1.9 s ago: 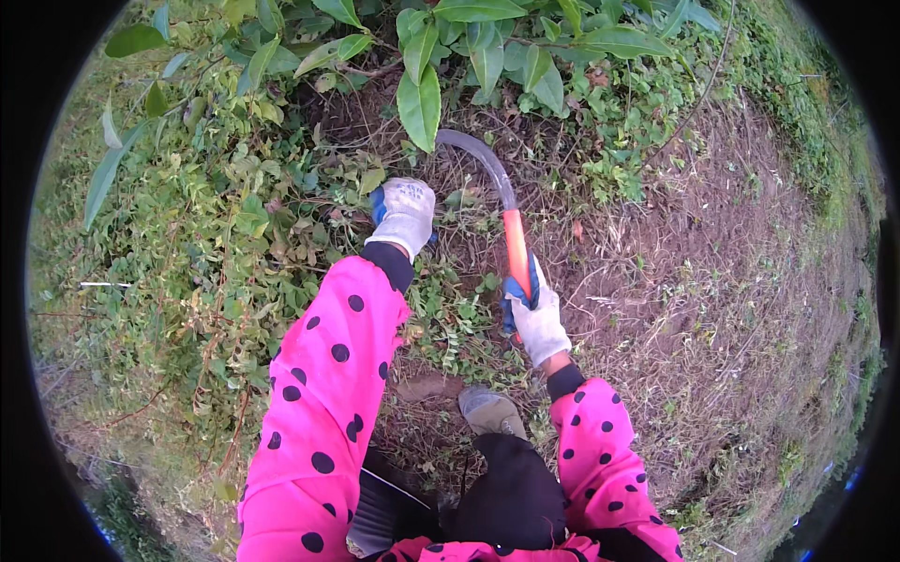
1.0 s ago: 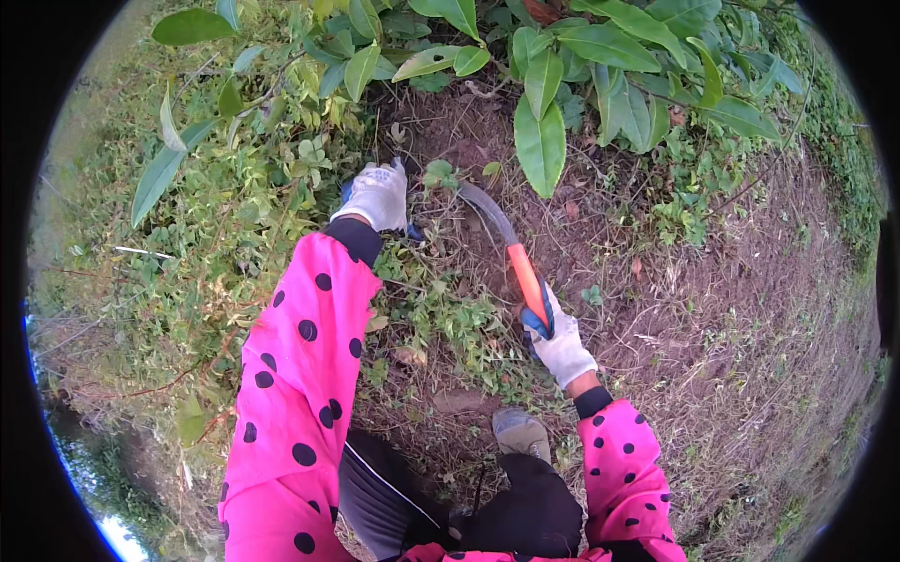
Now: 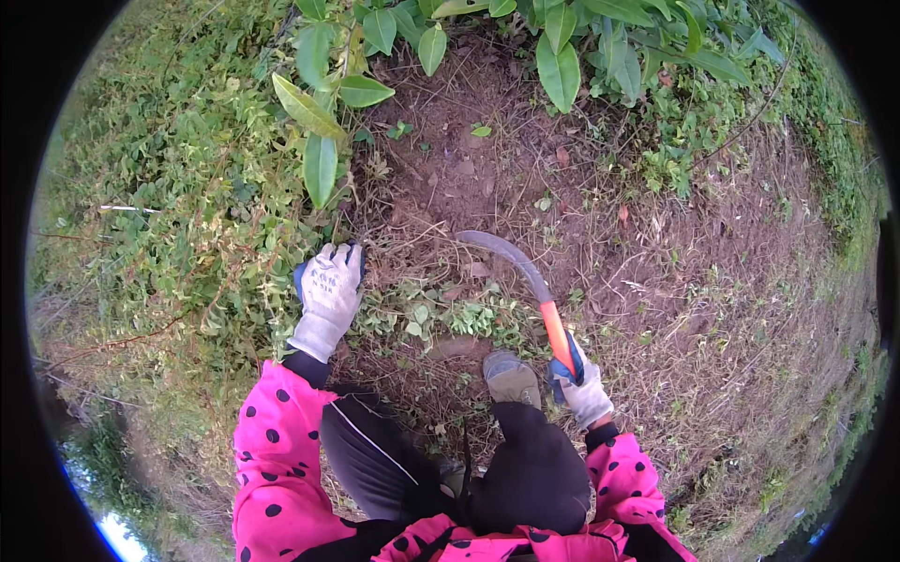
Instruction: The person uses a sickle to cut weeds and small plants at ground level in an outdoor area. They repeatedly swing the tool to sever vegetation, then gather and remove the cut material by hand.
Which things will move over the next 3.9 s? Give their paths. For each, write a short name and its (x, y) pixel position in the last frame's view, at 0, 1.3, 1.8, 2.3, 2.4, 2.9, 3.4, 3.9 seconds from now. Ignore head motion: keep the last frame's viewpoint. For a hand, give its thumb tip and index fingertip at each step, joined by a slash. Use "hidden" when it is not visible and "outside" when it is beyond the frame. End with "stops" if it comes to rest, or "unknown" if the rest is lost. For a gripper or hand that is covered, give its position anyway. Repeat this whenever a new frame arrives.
sickle with orange handle: (547, 303) (658, 379) (563, 245) (354, 120) (320, 232) (408, 52) (370, 64) (572, 236)
handful of leafy green weeds: (394, 295) (344, 278) hidden hidden hidden hidden hidden hidden
left hand: (356, 288)/(354, 244) (335, 313)/(343, 292) (450, 277)/(448, 218) (378, 235)/(370, 181) (286, 184)/(280, 132) (184, 198)/(194, 188) (297, 86)/(282, 76) (312, 170)/(311, 149)
right hand: (554, 371)/(565, 339) (624, 448)/(636, 426) (563, 330)/(568, 309) (389, 181)/(389, 166) (311, 204)/(310, 180) (413, 128)/(415, 121) (425, 120)/(417, 92) (578, 300)/(589, 269)

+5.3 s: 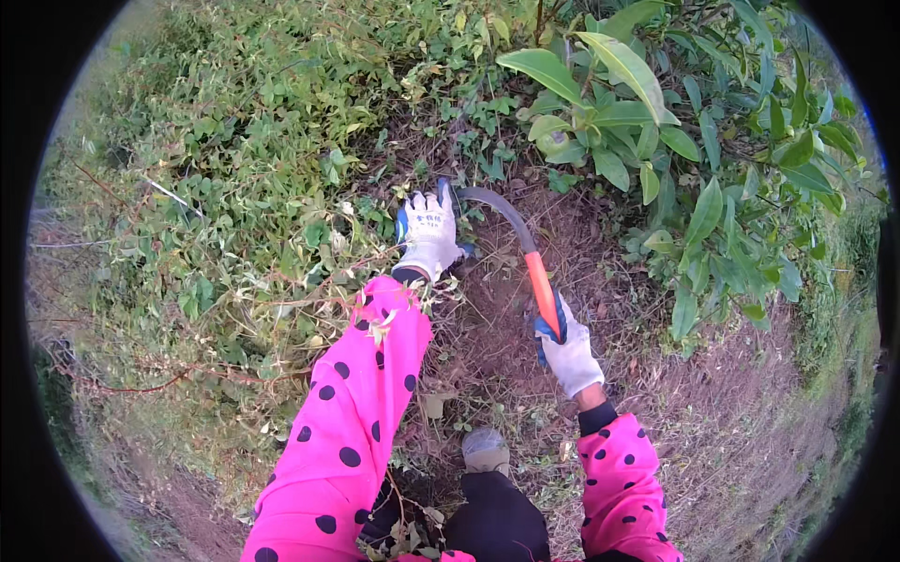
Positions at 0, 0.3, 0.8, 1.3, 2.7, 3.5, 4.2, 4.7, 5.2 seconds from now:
sickle with orange handle: (533, 254) (514, 261) (466, 152) (423, 151) (514, 275) (375, 147) (424, 204) (485, 369) (470, 285)
bundle of cut weeds and dry stems: (408, 316) (409, 334) (400, 330) (400, 330) (373, 284) (381, 301) (369, 323) (379, 387) (369, 366)
left hand: (460, 228)/(440, 188) (414, 249)/(410, 236) (431, 224)/(433, 158) (379, 179)/(375, 176) (340, 231)/(337, 214) (335, 206)/(321, 195) (318, 277)/(324, 258) (328, 392)/(317, 329) (301, 254)/(275, 240)
right hand: (538, 322)/(554, 291) (515, 332)/(527, 308) (480, 227)/(492, 191) (442, 206)/(453, 179) (527, 335)/(540, 302) (410, 196)/(412, 163) (450, 271)/(459, 241) (496, 443)/(506, 404) (487, 365)/(494, 330)

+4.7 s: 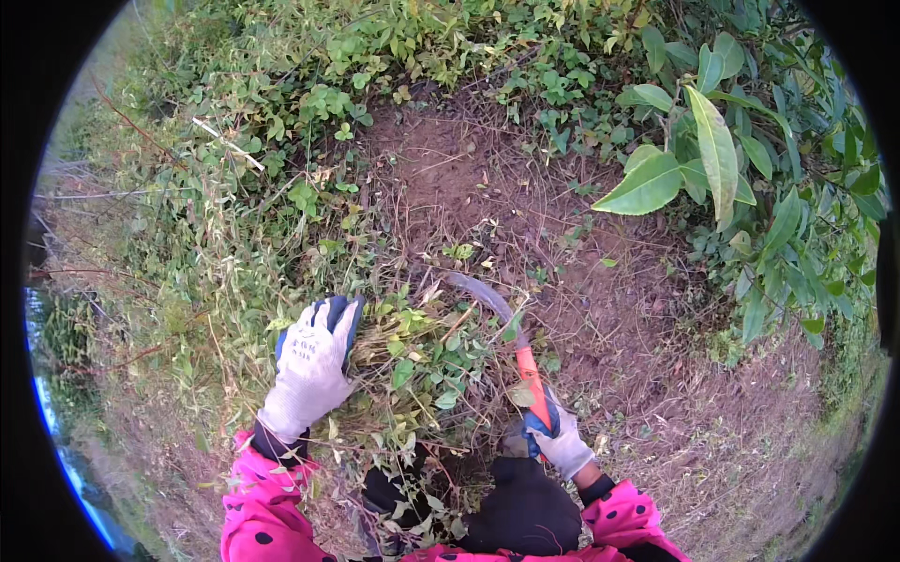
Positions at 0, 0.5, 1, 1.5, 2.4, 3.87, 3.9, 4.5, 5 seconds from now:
sickle with orange handle: (525, 351) (520, 261) (520, 327) (527, 311) (591, 352) (518, 335) (514, 334) (581, 410) (590, 404)
bundle of cut weeds and dry stems: (415, 362) (405, 340) (419, 391) (437, 364) (466, 383) (455, 423) (454, 420) (397, 425) (397, 425)
left hand: (362, 366)/(356, 298) (338, 216)/(311, 200) (361, 371)/(351, 341) (445, 175)/(394, 156) (435, 329)/(436, 318) (440, 391)/(441, 365) (443, 390)/(443, 361) (532, 435)/(522, 368) (370, 440)/(391, 432)
right hand: (528, 429)/(543, 389) (531, 348)/(541, 311) (546, 397)/(553, 353) (517, 396)/(536, 357) (554, 426)/(571, 400) (539, 412)/(555, 377) (533, 401)/(548, 367) (564, 478)/(582, 445) (575, 471)/(595, 438)

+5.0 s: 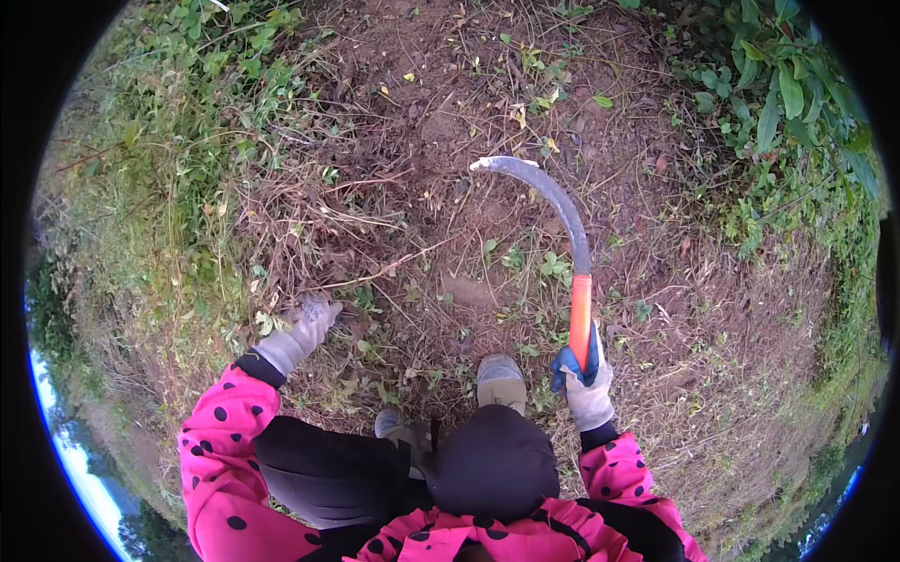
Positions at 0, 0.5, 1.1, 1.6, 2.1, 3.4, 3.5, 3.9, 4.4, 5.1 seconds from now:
sickle with orange handle: (582, 277) (417, 70) (512, 273) (444, 266) (370, 88) (351, 98) (435, 167) (375, 136) (434, 237) (388, 182)
bundle of cut weeds and dry stems: (316, 232) (316, 232) (344, 282) (337, 284) (360, 255) (360, 255) (363, 265) (355, 282) (359, 298) (377, 336)
left hand: (321, 314)/(344, 303) (479, 155)/(449, 70) (330, 199)/(318, 190) (290, 216)/(281, 202) (297, 98)/(301, 44) (258, 145)/(261, 144) (267, 204)/(263, 192) (264, 262)/(258, 248) (308, 174)/(293, 142) (330, 348)/(320, 334)
right hand: (562, 363)/(588, 322) (457, 169)/(465, 131) (522, 349)/(539, 304) (461, 348)/(474, 306) (392, 157)/(409, 116) (405, 156)/(405, 116) (478, 229)/(480, 185) (431, 194)/(429, 146) (461, 323)/(475, 275) (433, 264)/(439, 213)

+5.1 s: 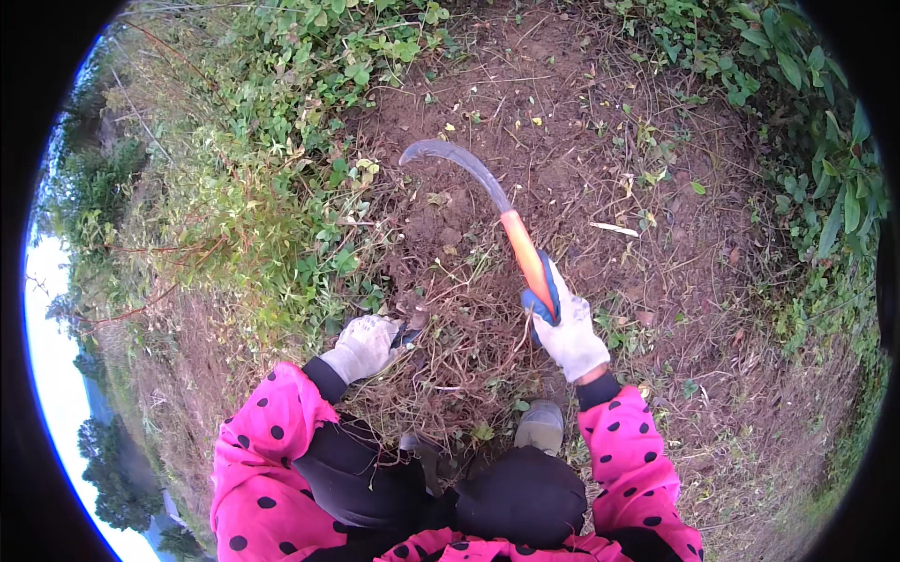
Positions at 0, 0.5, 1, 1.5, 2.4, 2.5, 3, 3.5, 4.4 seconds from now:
sickle with orange handle: (509, 214) (453, 179) (502, 294) (391, 230) (587, 282) (612, 326) (443, 282) (526, 393) outside
bundle of cut weeds and dry stems: (450, 351) (403, 348) (403, 348) (403, 348) (483, 367) (483, 371) (423, 387) (402, 410) outside
left hand: (399, 348)/(393, 332) (403, 221)/(346, 172) (326, 278)/(313, 264) (325, 346)/(317, 324) (508, 288)/(480, 258) (498, 305)/(481, 297) (436, 444)/(432, 413) (345, 434)/(298, 406) outside/(413, 551)
right hand: (529, 301)/(546, 255) (489, 247)/(499, 208) (530, 358)/(539, 315) (448, 278)/(442, 242) (621, 349)/(627, 308) (627, 389)/(641, 349) (511, 358)/(517, 328) (520, 478)/(553, 443) outside

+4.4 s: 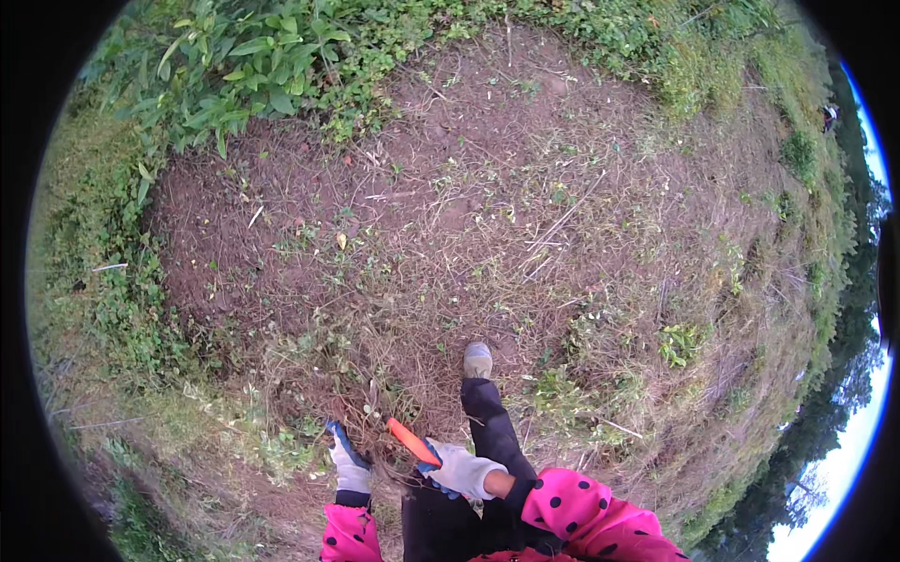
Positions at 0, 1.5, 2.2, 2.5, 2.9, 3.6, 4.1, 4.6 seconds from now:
sickle with orange handle: (394, 426) (754, 401) (826, 259) (836, 271) (838, 300) (807, 280) (823, 231) (832, 225)
bundle of cut weeds and dry stems: (345, 386) (650, 261) (717, 166) (747, 190) (783, 287) (761, 274) stops
left hand: (333, 421)/(346, 412) (780, 316)/(757, 271) (833, 188)/(822, 164) (850, 192)/(843, 173) (801, 130)/(792, 118) (801, 116)/(794, 110) (820, 140)/(815, 134) (818, 139)/(815, 138)
right hand: (425, 469)/(425, 454) (740, 439)/(738, 435) (829, 286)/(824, 271) (836, 293)/(834, 276) (838, 308)/(835, 300) (803, 272)/(804, 275) (821, 227)/(821, 230) (838, 217)/(836, 218)

